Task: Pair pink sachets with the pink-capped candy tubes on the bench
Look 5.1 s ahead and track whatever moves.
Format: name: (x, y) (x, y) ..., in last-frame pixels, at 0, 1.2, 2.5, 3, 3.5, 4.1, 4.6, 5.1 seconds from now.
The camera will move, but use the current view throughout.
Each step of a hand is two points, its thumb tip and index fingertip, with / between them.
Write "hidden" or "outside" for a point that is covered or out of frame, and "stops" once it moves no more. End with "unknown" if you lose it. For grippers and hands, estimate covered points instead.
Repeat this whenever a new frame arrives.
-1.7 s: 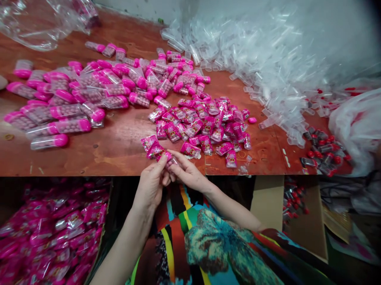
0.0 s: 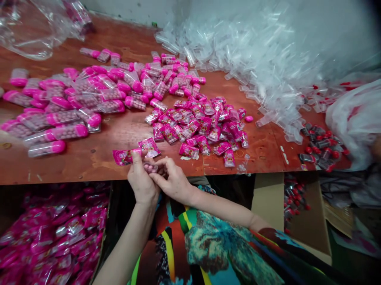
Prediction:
pink-capped candy tube: (150, 167) hidden (164, 168) (162, 168) (162, 160) (156, 159) (159, 161) (162, 159)
pink printed sachet: (123, 157) (142, 151) hidden hidden hidden hidden hidden hidden
right hand: (144, 179)/(148, 167) (155, 164)/(146, 161) (165, 139)/(164, 138) (170, 133)/(168, 129) (159, 151)/(155, 145) (151, 158)/(155, 154) (155, 161)/(156, 159) (163, 161)/(157, 147)

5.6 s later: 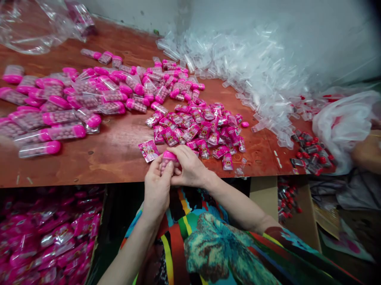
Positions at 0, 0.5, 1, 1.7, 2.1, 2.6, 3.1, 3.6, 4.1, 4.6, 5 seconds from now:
pink-capped candy tube: (168, 161) (171, 164) (177, 168) (174, 177) (166, 172) (183, 155) (188, 158) (184, 149) (184, 151) (187, 157) (183, 155)
pink printed sachet: hidden hidden (163, 163) (163, 163) (163, 163) (164, 168) (173, 168) (174, 158) (171, 161) (167, 159) (170, 156)
left hand: (178, 160)/(170, 157) (183, 167)/(169, 158) (179, 163)/(178, 167) (178, 172)/(178, 175) (169, 173)/(164, 169) (160, 170)/(159, 167) (174, 170)/(165, 167) (177, 163)/(167, 154) (174, 161)/(164, 161) (170, 154)/(159, 164) (160, 148)/(162, 161)
right hand: (165, 174)/(160, 153) (169, 173)/(165, 159) (168, 181)/(168, 161) (170, 189)/(165, 165) (167, 182)/(159, 166) (176, 156)/(179, 157) (182, 153)/(182, 158) (173, 154)/(178, 146) (173, 154)/(178, 150) (170, 164)/(179, 152) (170, 162)/(176, 157)

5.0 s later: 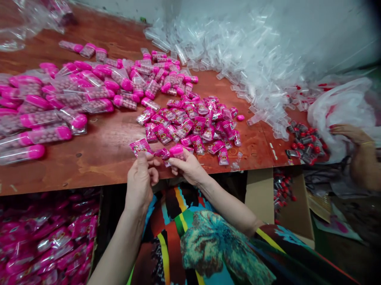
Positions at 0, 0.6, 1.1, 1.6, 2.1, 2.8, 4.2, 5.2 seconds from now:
pink-capped candy tube: (177, 153) (180, 152) (180, 154) (183, 147) (179, 150) (178, 164) (179, 167) (174, 160)
pink printed sachet: (163, 155) (166, 161) (167, 167) (174, 161) (168, 162) (156, 161) (169, 157) (168, 156)
left hand: (151, 148)/(156, 159) (164, 158)/(160, 169) (170, 160)/(163, 164) (177, 168)/(171, 176) (171, 160)/(163, 170) (164, 155)/(156, 169) (181, 161)/(175, 173) (177, 156)/(168, 151)
right hand: (163, 161)/(170, 155) (168, 157)/(176, 156) (166, 162)/(174, 155) (170, 151)/(179, 145) (167, 154)/(173, 150) (172, 162)/(174, 161) (170, 173)/(172, 154) (174, 159)/(172, 155)

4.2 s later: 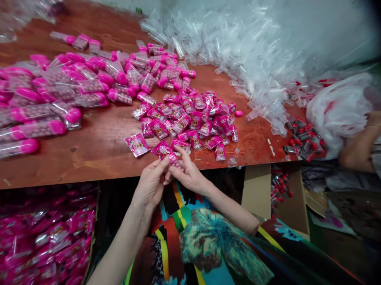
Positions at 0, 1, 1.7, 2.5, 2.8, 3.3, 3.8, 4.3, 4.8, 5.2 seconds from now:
pink-capped candy tube: (174, 162) (170, 155) hidden hidden hidden hidden hidden hidden hidden hidden
pink printed sachet: hidden (137, 145) (137, 145) (134, 143) (136, 141) (116, 136) (134, 137) (148, 135) (152, 139) (148, 139)
pink-capped candy tube: hidden hidden hidden hidden hidden hidden hidden (160, 129) (166, 129) (167, 136)
left hand: (176, 156)/(170, 168) (173, 151)/(165, 147) (152, 165)/(154, 168) (138, 139)/(134, 157) (137, 131)/(136, 151) (111, 123)/(114, 147) (134, 120)/(128, 142) (153, 127)/(146, 142) (158, 132)/(151, 143) (149, 130)/(141, 143)
right hand: (166, 168)/(168, 149) (170, 154)/(169, 150) (143, 156)/(131, 147) (141, 149)/(134, 141) (141, 137)/(135, 132) (135, 134)/(133, 128) (145, 102)/(145, 98) (145, 134)/(155, 128) (149, 134)/(160, 129) (159, 131)/(162, 136)

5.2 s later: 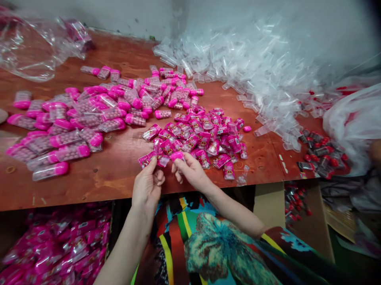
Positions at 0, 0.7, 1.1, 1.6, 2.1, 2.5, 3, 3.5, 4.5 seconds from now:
pink printed sachet: (160, 160) (164, 157) (168, 159) (192, 137) hidden hidden hidden hidden hidden
pink-capped candy tube: (178, 158) (173, 164) (172, 164) (192, 138) hidden hidden hidden hidden hidden
pink printed sachet: hidden hidden hidden (148, 164) (147, 162) (147, 162) (148, 157) (145, 155) (149, 149)
pink-capped candy tube: (163, 114) (163, 114) (163, 114) (163, 114) (163, 114) (163, 114) (163, 114) (163, 114) (161, 148)
left hand: (161, 152)/(154, 164) (175, 158)/(166, 176) (175, 158)/(169, 174) (175, 168)/(176, 174) (151, 163)/(148, 177) (154, 163)/(152, 175) (156, 157)/(152, 169) (149, 153)/(143, 164) (149, 144)/(143, 151)
right hand: (171, 156)/(173, 157) (163, 169)/(165, 153) (168, 167)/(164, 155) (175, 150)/(182, 134) (162, 171)/(155, 166) (155, 162)/(160, 163) (153, 159)/(158, 164) (152, 148)/(156, 155) (153, 154)/(158, 148)

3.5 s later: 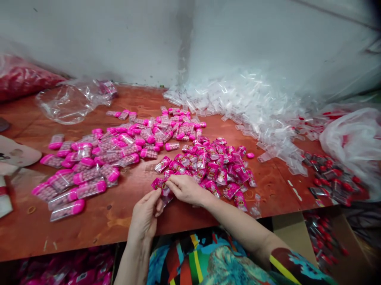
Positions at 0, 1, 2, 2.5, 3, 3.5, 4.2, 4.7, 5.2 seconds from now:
pink printed sachet: (163, 188) (166, 182) (167, 182) (172, 192) (169, 199) (163, 199) (163, 191) (171, 191) (170, 189)
pink-capped candy tube: (172, 146) (177, 180) (182, 191) (186, 194) (186, 198) (180, 199) (175, 193) (180, 193) (181, 190)
left hand: (166, 185)/(159, 196) (164, 176)/(159, 183) (173, 180)/(172, 194) (181, 187)/(182, 202) (185, 195)/(183, 203) (177, 196)/(177, 206) (179, 185)/(173, 202) (182, 188)/(172, 206) (179, 186)/(178, 201)
right hand: (166, 179)/(169, 186) (169, 186)/(171, 179) (181, 193)/(179, 182) (181, 198)/(181, 188) (182, 203)/(183, 187) (180, 201)/(176, 190) (175, 201)/(173, 184) (179, 195)/(176, 183) (182, 197)/(179, 181)

